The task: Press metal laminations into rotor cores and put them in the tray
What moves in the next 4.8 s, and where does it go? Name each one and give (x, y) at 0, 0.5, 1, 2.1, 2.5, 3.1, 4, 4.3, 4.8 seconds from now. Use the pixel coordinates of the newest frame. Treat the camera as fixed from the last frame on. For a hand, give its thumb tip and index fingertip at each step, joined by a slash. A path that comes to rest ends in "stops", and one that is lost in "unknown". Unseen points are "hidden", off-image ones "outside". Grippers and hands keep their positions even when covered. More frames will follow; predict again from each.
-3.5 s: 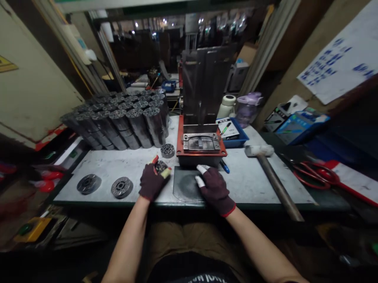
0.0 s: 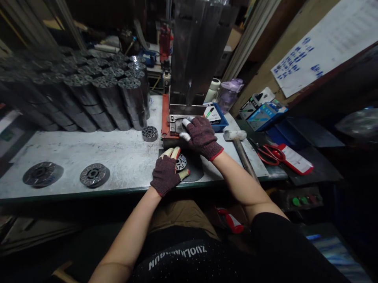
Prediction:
right hand: (182, 133)/(185, 122) (188, 163)/(186, 161) (191, 162)/(188, 160) (182, 132)/(184, 122) (181, 166)/(181, 163) (178, 150)/(178, 146) (180, 160)/(178, 153) (182, 135)/(186, 121) (184, 159)/(181, 154)

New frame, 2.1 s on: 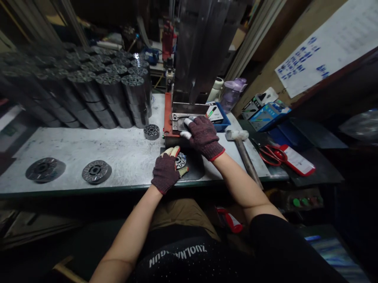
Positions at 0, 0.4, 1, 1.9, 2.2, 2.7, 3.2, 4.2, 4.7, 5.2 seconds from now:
left hand: (185, 165)/(179, 146) (182, 168)/(180, 147) (183, 166)/(178, 145) (184, 166)/(176, 146) (184, 166)/(186, 151) (184, 166)/(180, 146) stops
right hand: (183, 130)/(185, 121) (183, 164)/(182, 162) (179, 149)/(180, 144) (181, 159)/(180, 152) (183, 133)/(187, 120) (186, 157)/(182, 152) (182, 148)/(182, 140) (185, 159)/(182, 154) (183, 138)/(186, 126) (182, 159)/(182, 155)

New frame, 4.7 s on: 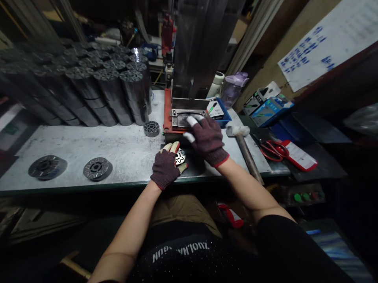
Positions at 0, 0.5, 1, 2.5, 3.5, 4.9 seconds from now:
right hand: (183, 136)/(185, 124) (182, 157)/(182, 153) (184, 135)/(187, 125) (187, 134)/(185, 131) (186, 128)/(186, 124) (183, 157)/(182, 154)

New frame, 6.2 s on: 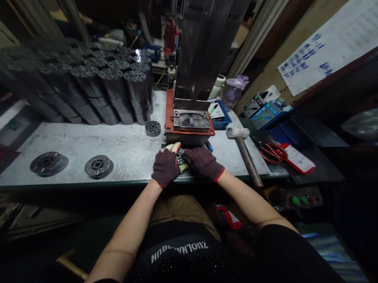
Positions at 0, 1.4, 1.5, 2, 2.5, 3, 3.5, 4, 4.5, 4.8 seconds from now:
right hand: (183, 158)/(183, 155) (191, 151)/(185, 150) (190, 153)/(185, 150) (180, 152)/(179, 148) (185, 128)/(187, 116) (187, 151)/(183, 145) (187, 162)/(183, 156) (187, 138)/(189, 126) (186, 147)/(184, 143) (179, 157)/(178, 153)

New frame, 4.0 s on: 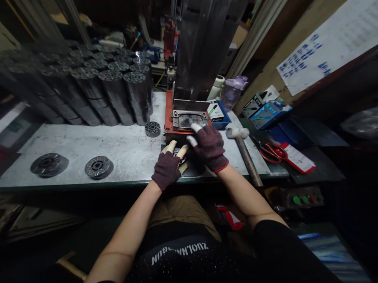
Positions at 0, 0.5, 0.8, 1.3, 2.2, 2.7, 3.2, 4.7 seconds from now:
right hand: (187, 139)/(189, 127) (185, 148)/(184, 143) (179, 158)/(178, 154) (184, 129)/(185, 119) (185, 136)/(187, 124) (188, 142)/(185, 140) (180, 159)/(176, 155) (180, 158)/(178, 150)

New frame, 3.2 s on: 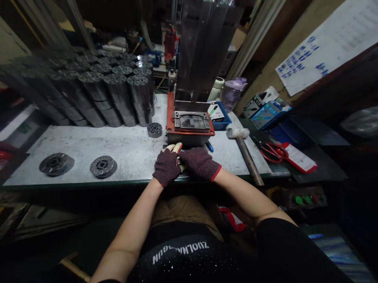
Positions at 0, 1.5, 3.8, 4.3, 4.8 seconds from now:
slotted metal rotor core: (179, 159) (179, 159) hidden hidden (147, 153)
slotted metal rotor core: (155, 130) (155, 130) hidden hidden (191, 160)

